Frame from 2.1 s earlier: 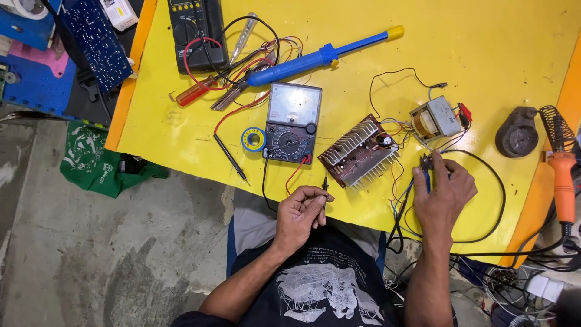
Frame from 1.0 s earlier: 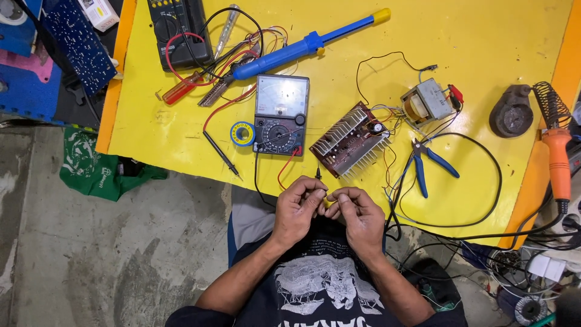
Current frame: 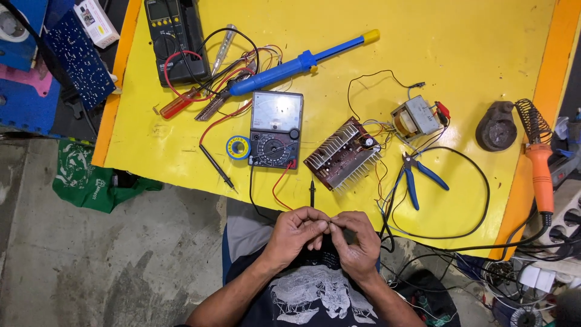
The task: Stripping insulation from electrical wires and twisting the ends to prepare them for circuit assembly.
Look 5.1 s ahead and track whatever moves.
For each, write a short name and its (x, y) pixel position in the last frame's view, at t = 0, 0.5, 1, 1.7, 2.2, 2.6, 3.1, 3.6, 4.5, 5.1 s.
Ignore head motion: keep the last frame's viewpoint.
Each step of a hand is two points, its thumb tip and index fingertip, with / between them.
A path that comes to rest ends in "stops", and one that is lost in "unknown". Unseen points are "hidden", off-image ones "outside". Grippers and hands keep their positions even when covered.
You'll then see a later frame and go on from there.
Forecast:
tiny component with wire leads: (330, 222) (325, 224) (328, 223) (332, 218) (334, 206) (335, 197) (340, 204) (338, 211) (340, 210) (342, 207)
left hand: (326, 225)/(328, 222) (322, 225)/(324, 227) (326, 223)/(325, 229) (328, 221)/(330, 217) (332, 206)/(331, 207) (329, 197)/(333, 199) (334, 208)/(338, 205) (334, 214)/(336, 211) (333, 213)/(337, 209) (341, 208)/(342, 204)
right hand: (331, 226)/(335, 221) (328, 233)/(329, 226) (329, 228)/(334, 223) (333, 222)/(337, 218) (338, 209)/(340, 206) (351, 199)/(348, 199) (347, 205)/(345, 204) (341, 213)/(341, 214) (347, 208)/(345, 210) (344, 208)/(342, 210)

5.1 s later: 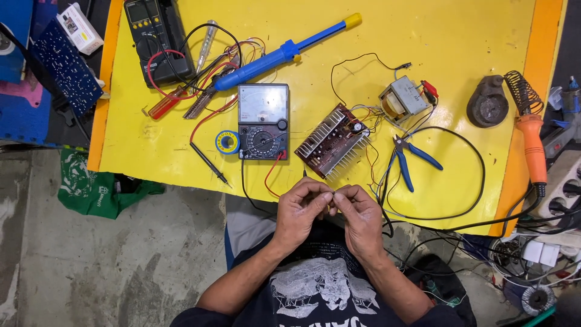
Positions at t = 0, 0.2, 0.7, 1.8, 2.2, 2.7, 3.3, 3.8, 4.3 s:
orange soldering iron: (532, 136) (532, 136) (532, 136) (539, 166) (410, 217) (405, 220) (417, 219) (408, 221) (447, 205)
tiny component with wire leads: (333, 193) (333, 193) (338, 194) (361, 192) (355, 186) stops
left hand: (331, 194)/(332, 190) (329, 194)/(331, 194) (336, 199)/(337, 194) (359, 192)/(361, 193) (354, 188)/(354, 187) stops
right hand: (335, 194)/(334, 197) (337, 195)/(340, 186) (344, 194)/(344, 192) (534, 187)/(553, 173) (412, 230)/(419, 210) (405, 230)/(414, 215) (417, 226)/(427, 214) (410, 229)/(420, 216) (441, 214)/(457, 201)

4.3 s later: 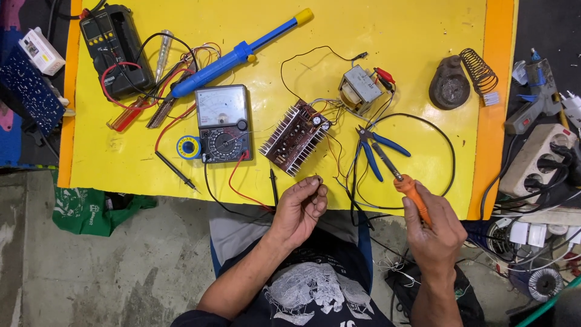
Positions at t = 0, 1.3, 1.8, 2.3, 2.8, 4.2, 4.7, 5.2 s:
orange soldering iron: (409, 191) (352, 182) (368, 175) (369, 205) (367, 208) (417, 189) (405, 194) (360, 195)
tiny component with wire leads: (320, 179) (335, 192) (328, 190) (317, 184) (320, 184) (322, 185) (327, 194) (335, 205)
left hand: (318, 184)/(319, 183) (333, 194)/(334, 192) (326, 192)/(326, 192) (316, 184)/(315, 187) (319, 186)/(316, 189) (321, 187)/(323, 188) (324, 197)/(326, 194) (328, 213)/(335, 205)
right hand: (405, 200)/(419, 185) (339, 192)/(341, 186) (357, 181)/(358, 178) (373, 217)/(378, 200) (373, 219)/(377, 202) (413, 201)/(431, 184) (405, 207)/(409, 190) (343, 206)/(344, 205)

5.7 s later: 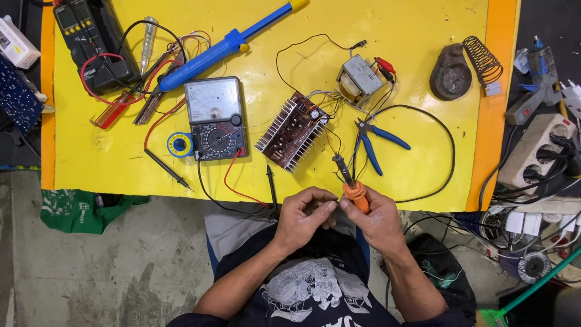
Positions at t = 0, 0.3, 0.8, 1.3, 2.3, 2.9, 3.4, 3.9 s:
orange soldering iron: (357, 196) (351, 196) (378, 187) (361, 205) (517, 133) (490, 105) stops
tiny component with wire leads: (338, 202) (334, 200) (326, 193) (307, 181) (307, 210) (288, 197) (286, 208) (277, 202)
left hand: (334, 205)/(336, 198) (331, 202)/(332, 203) (325, 192)/(327, 196) (306, 183)/(307, 184) (302, 214)/(306, 211) (284, 200)/(288, 198) (282, 210)/(287, 205) (273, 212)/(272, 196)
right hand: (345, 204)/(343, 195) (340, 207)/(342, 199) (362, 188)/(363, 190) (365, 212)/(369, 196) (517, 140)/(536, 131) (488, 108)/(532, 85) (289, 214)/(289, 203) (287, 210)/(288, 199)

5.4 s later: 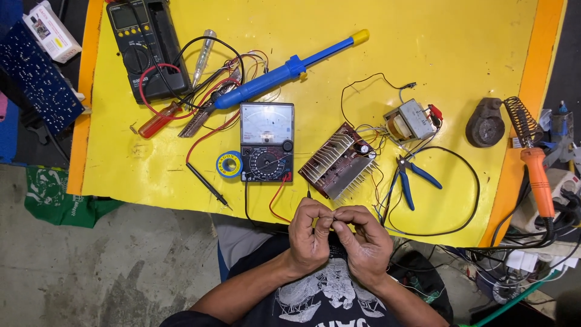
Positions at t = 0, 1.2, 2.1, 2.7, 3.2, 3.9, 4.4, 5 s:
left hand: (327, 218)/(328, 217) (318, 188)/(319, 171) (320, 188)/(318, 170) (317, 188)/(317, 170) stops
right hand: (336, 226)/(338, 217) (341, 177)/(348, 171) (342, 173)/(346, 171) (342, 174)/(349, 170) (341, 176)/(347, 172) (342, 174)/(349, 169) stops

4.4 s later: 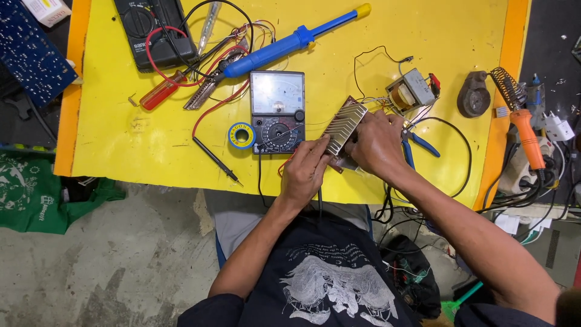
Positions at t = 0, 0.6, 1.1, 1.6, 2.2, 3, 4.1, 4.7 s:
circuit board with heat sinks: (347, 134) (347, 133) (347, 133) (347, 133) (348, 133) (348, 133) (352, 136) (382, 142)
left hand: (329, 155)/(330, 137) (329, 156)/(330, 138) (329, 157)/(330, 139) (330, 156)/(329, 139) (329, 157)/(329, 140) (330, 157)/(330, 138) (330, 156)/(330, 140) (369, 177)/(358, 166)
right hand: (349, 144)/(357, 141) (351, 141)/(357, 140) (351, 146)/(354, 145) (348, 145)/(354, 141) (347, 144)/(356, 138) (348, 146)/(355, 141) (368, 141)/(369, 142) (395, 158)/(397, 157)

